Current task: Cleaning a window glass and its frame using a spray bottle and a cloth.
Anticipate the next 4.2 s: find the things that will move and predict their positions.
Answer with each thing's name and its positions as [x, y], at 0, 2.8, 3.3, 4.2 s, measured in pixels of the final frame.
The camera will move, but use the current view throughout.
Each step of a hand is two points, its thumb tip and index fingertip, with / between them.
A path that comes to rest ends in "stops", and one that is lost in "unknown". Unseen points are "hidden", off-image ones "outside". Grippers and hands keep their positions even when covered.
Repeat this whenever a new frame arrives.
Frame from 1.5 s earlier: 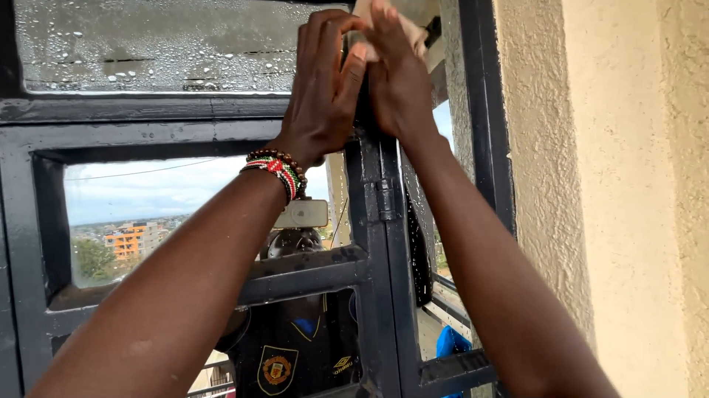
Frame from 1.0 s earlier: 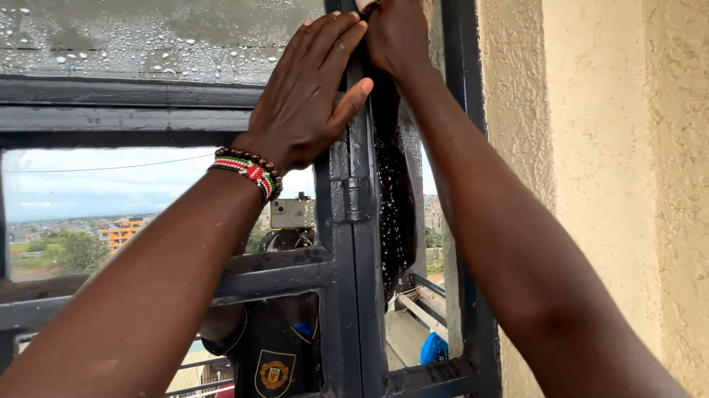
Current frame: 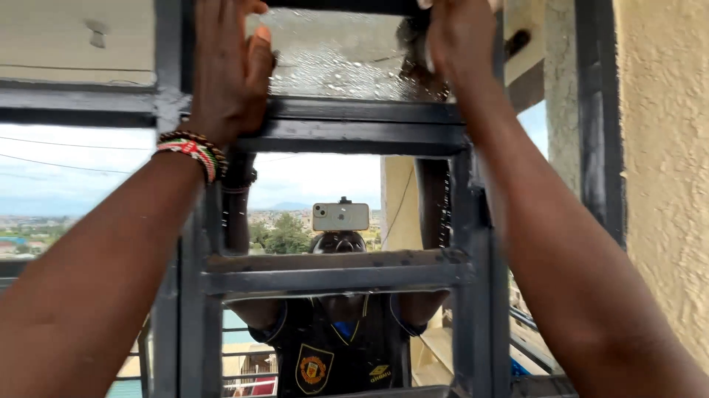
beige cleaning cloth: [427, 4] hidden [419, 107] [419, 114]
left hand: [267, 32]/[262, 13] [365, 73]/[354, 43] [376, 61]/[364, 42] [130, 101]/[149, 92]

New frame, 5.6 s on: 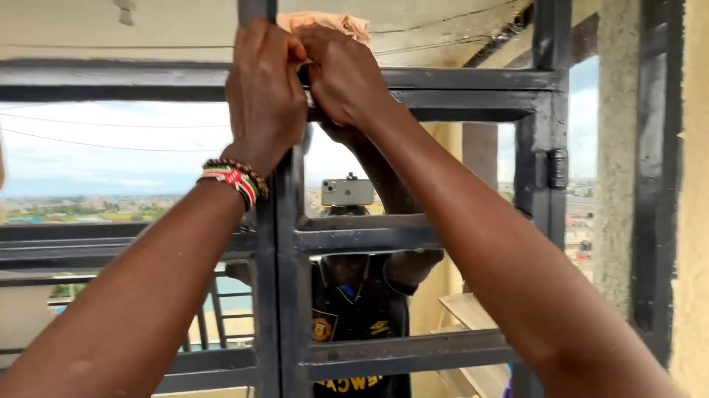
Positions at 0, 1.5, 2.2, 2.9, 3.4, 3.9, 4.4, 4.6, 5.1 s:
beige cleaning cloth: [327, 29] [383, 28] [416, 6] [417, 34] outside [337, 28] [444, 35] [380, 46] [360, 48]
left hand: [286, 67]/[299, 67] [350, 58]/[352, 66] [350, 62]/[357, 69] [380, 63]/outside outside [262, 63]/[273, 53] [237, 80]/[254, 62] [238, 82]/[254, 64] [247, 76]/[253, 64]
right hand: [321, 68]/[307, 45] [391, 46]/[388, 10] [425, 22]/outside [428, 23]/[410, 9] [434, 24]/outside [344, 22]/[343, 25] [453, 30]/[452, 50] [390, 42]/[387, 37] [348, 46]/[353, 46]

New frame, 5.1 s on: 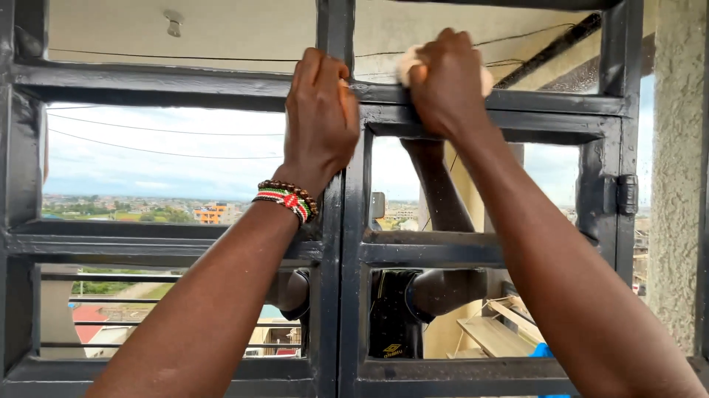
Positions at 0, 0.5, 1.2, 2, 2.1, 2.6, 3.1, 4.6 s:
beige cleaning cloth: [432, 69] [400, 19] [361, 2] [394, 24] [450, 17] [609, 49] outside hidden
left hand: [336, 89]/[343, 78] [359, 84]/[365, 73] [360, 90]/[368, 87] [358, 61]/[355, 63] [372, 62]/[371, 62] [574, 18]/[569, 5] [635, 33]/outside outside
right hand: [422, 66]/[424, 66] [383, 31]/[377, 16] [364, 24]/[359, 10] [405, 28]/[390, 16] [459, 25]/[445, 14] [607, 74]/[596, 73] [653, 13]/outside unknown

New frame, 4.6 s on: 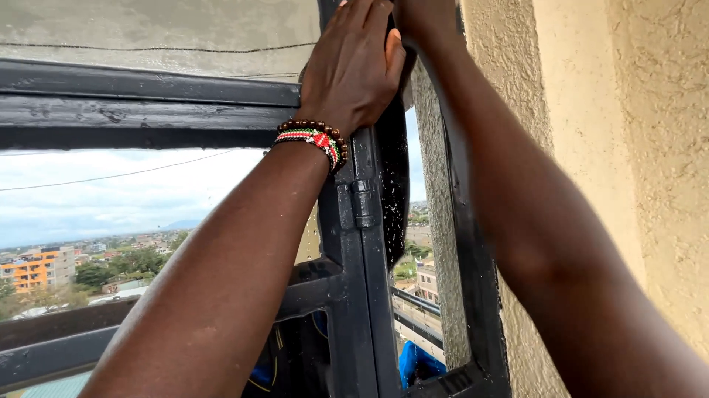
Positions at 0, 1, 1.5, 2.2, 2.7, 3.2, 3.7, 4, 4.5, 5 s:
beige cleaning cloth: hidden [462, 9] [429, 9] [391, 39] [390, 56] [399, 74] [415, 94] [379, 71] [373, 103] [428, 65]
left hand: [396, 35]/[387, 12] [394, 33]/[379, 30] [386, 25]/[380, 7] [368, 21]/outside [370, 22]/[371, 6] [368, 23]/[371, 17] [369, 30]/[375, 22] [365, 25]/[375, 19] [361, 24]/[370, 18] [369, 28]/[373, 22]

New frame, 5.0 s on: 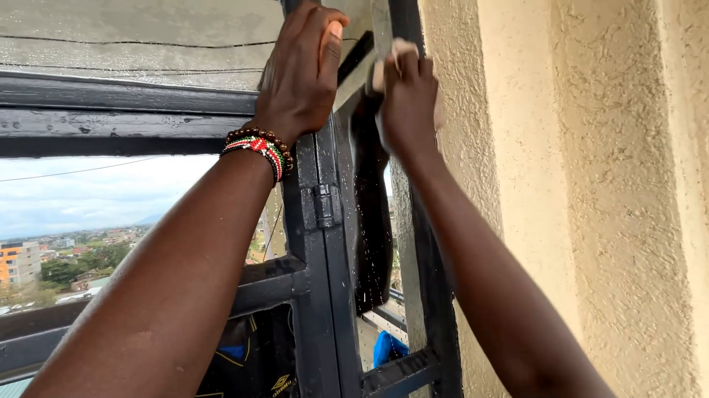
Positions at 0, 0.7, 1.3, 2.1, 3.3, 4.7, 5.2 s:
beige cleaning cloth: [399, 64] [405, 69] [355, 39] [369, 51] [307, 77] [243, 46] outside
left hand: [335, 27]/[340, 20] [333, 23]/[347, 26] outside/[340, 7] [353, 29]/[357, 18] [189, 125]/[206, 120] outside outside
right hand: [382, 85]/[387, 50] [391, 85]/[398, 62] [349, 65]/[339, 42] [364, 70]/[362, 55] [325, 72]/[310, 72] [265, 37]/[260, 47] outside

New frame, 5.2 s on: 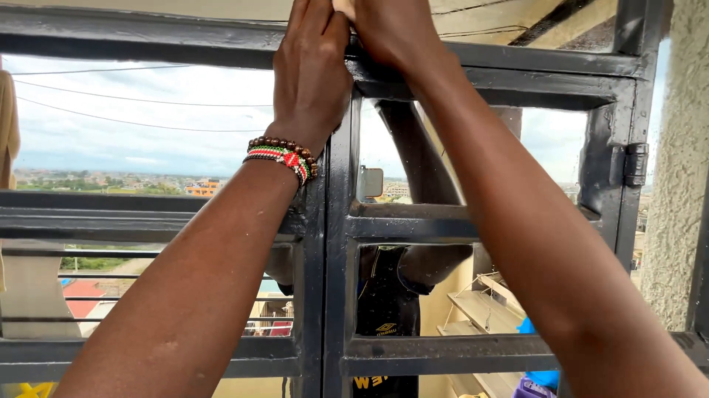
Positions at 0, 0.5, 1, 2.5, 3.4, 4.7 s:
beige cleaning cloth: [345, 8] [331, 2] [529, 38] hidden [404, 45] [519, 24]
left hand: [322, 47]/[340, 35] [317, 42]/[330, 32] [298, 47]/[316, 53] [293, 40]/[303, 56] [268, 54]/[292, 52] [266, 55]/[282, 54]
right hand: [353, 12]/[356, 14] [342, 7]/[331, 6] [532, 25]/[524, 43] outside/[348, 12] [334, 18]/[349, 25] [509, 19]/[514, 28]

